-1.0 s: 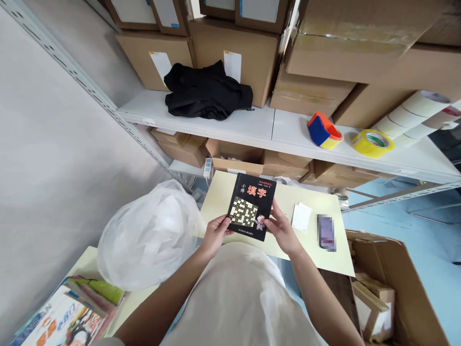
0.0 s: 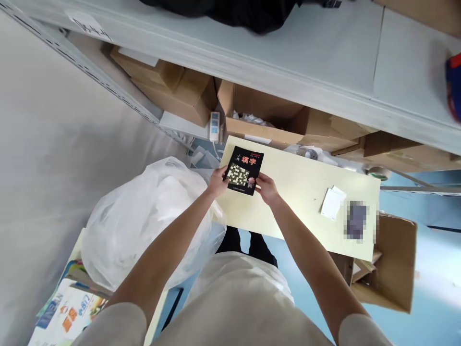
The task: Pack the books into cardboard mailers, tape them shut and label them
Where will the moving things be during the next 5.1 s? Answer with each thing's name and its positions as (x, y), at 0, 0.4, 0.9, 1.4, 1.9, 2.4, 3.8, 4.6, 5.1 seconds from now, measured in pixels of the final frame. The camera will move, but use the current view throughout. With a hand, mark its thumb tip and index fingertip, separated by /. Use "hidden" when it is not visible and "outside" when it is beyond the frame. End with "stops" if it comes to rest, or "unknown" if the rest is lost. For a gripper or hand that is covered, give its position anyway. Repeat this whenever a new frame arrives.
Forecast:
black crossword book: (243, 170) (241, 162) stops
orange and blue tape dispenser: (454, 86) (454, 86) (454, 86) (454, 86) (455, 86) hidden (310, 207) (321, 208) (315, 214)
left hand: (227, 181)/(230, 168) (227, 174)/(229, 162) (229, 176)/(232, 165) (334, 190)/(328, 181) outside/(455, 95) unknown
right hand: (254, 178)/(253, 175) (248, 169)/(247, 165) (276, 216)/(277, 208) (378, 209)/(370, 198) outside unknown

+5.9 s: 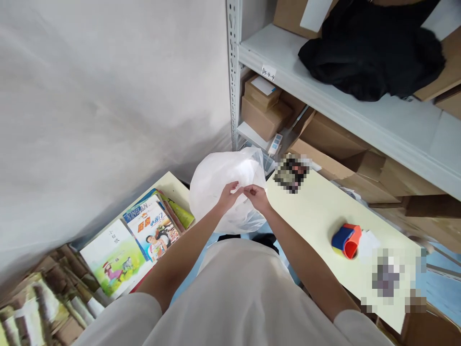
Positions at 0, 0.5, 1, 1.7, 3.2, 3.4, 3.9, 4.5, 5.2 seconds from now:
white foam wrapping sheet: (245, 179) (246, 188) (239, 180) (336, 229) (333, 203) (318, 207) (293, 216) (286, 213) (284, 210)
left hand: (242, 188)/(239, 183) (232, 190)/(234, 191) (236, 197)/(217, 166) (291, 211)/(295, 195) (296, 194)/(296, 182) (287, 205)/(291, 205) (286, 226)/(285, 214) (277, 216)/(266, 190) (283, 180)/(282, 175)
right hand: (244, 191)/(242, 190) (258, 190)/(269, 178) (250, 190)/(254, 185) (439, 242)/(437, 227) (381, 228)/(378, 218) (355, 240)/(351, 231) (312, 251)/(321, 238) (310, 243)/(312, 229) (295, 183)/(294, 184)

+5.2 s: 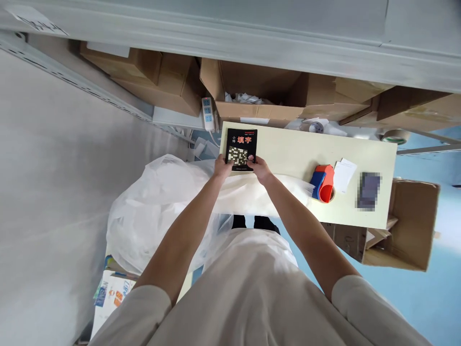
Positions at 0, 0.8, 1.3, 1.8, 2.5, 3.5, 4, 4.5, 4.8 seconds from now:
black crossword book: (241, 150) (291, 198) (292, 197) (304, 193) (290, 184) (290, 188) (297, 192) (280, 183) (279, 185)
white foam wrapping sheet: (249, 195) (249, 195) (254, 192) (267, 190) (265, 185) (266, 184) (269, 182) (262, 178) (264, 181)
left hand: (234, 161)/(231, 155) (273, 209)/(275, 203) (278, 213)/(279, 198) (289, 209)/(291, 194) (276, 190)/(274, 190) (274, 194)/(270, 185) (283, 187)/(284, 184) (269, 180)/(266, 183) (268, 188)/(262, 184)
right hand: (246, 160)/(248, 158) (297, 212)/(296, 207) unknown

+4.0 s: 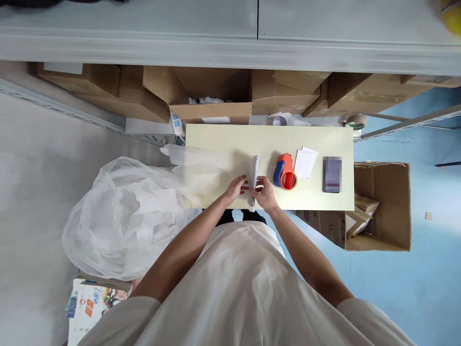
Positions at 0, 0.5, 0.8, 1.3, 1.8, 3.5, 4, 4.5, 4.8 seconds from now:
black crossword book: (254, 182) (241, 176) (241, 178) (252, 178) (233, 179) (224, 179) (209, 147) (206, 142) (206, 142)
white foam wrapping sheet: (227, 175) (223, 173) (227, 176) (244, 179) (232, 180) (224, 179) (208, 147) (205, 141) (205, 141)
left hand: (244, 179)/(247, 177) (230, 174)/(231, 178) (231, 182)/(229, 179) (247, 179)/(248, 176) (221, 177)/(220, 177) (217, 191)/(213, 192) unknown
right hand: (252, 190)/(256, 181) (242, 189)/(247, 179) (250, 189)/(255, 182) (253, 193)/(257, 184) (243, 191)/(249, 181) (232, 198)/(239, 187) (217, 170)/(222, 159) (221, 182)/(230, 170) (245, 206)/(250, 197)

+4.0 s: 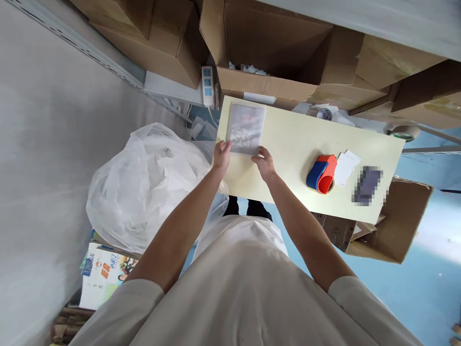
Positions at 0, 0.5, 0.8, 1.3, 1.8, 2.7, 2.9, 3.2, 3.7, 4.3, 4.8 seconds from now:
right hand: (252, 158)/(257, 145) (256, 172)/(264, 160) (277, 202)/(280, 192) (272, 208)/(265, 195) (242, 234)/(231, 225) outside outside outside outside outside (274, 283)/(270, 255)

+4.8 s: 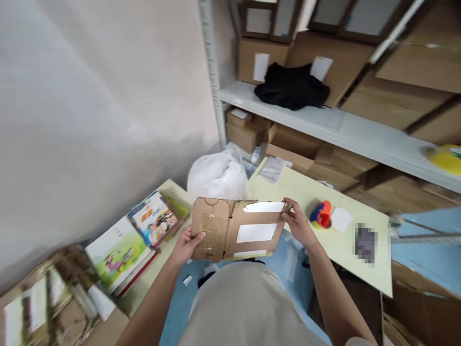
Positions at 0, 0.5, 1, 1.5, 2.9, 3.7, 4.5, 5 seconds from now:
cardboard mailer box with white labels: (239, 229) (340, 189) (319, 156) (303, 152) (327, 166) (318, 174) stops
left hand: (206, 235)/(206, 228) (280, 193)/(277, 174) (278, 183)/(281, 186) (270, 189)/(272, 191) (278, 197)/(282, 184) (280, 188)/(275, 175) (282, 189)/(284, 180) (277, 198)/(281, 188)
right hand: (283, 215)/(283, 202) (333, 219)/(329, 215) (325, 204)/(327, 203) unknown

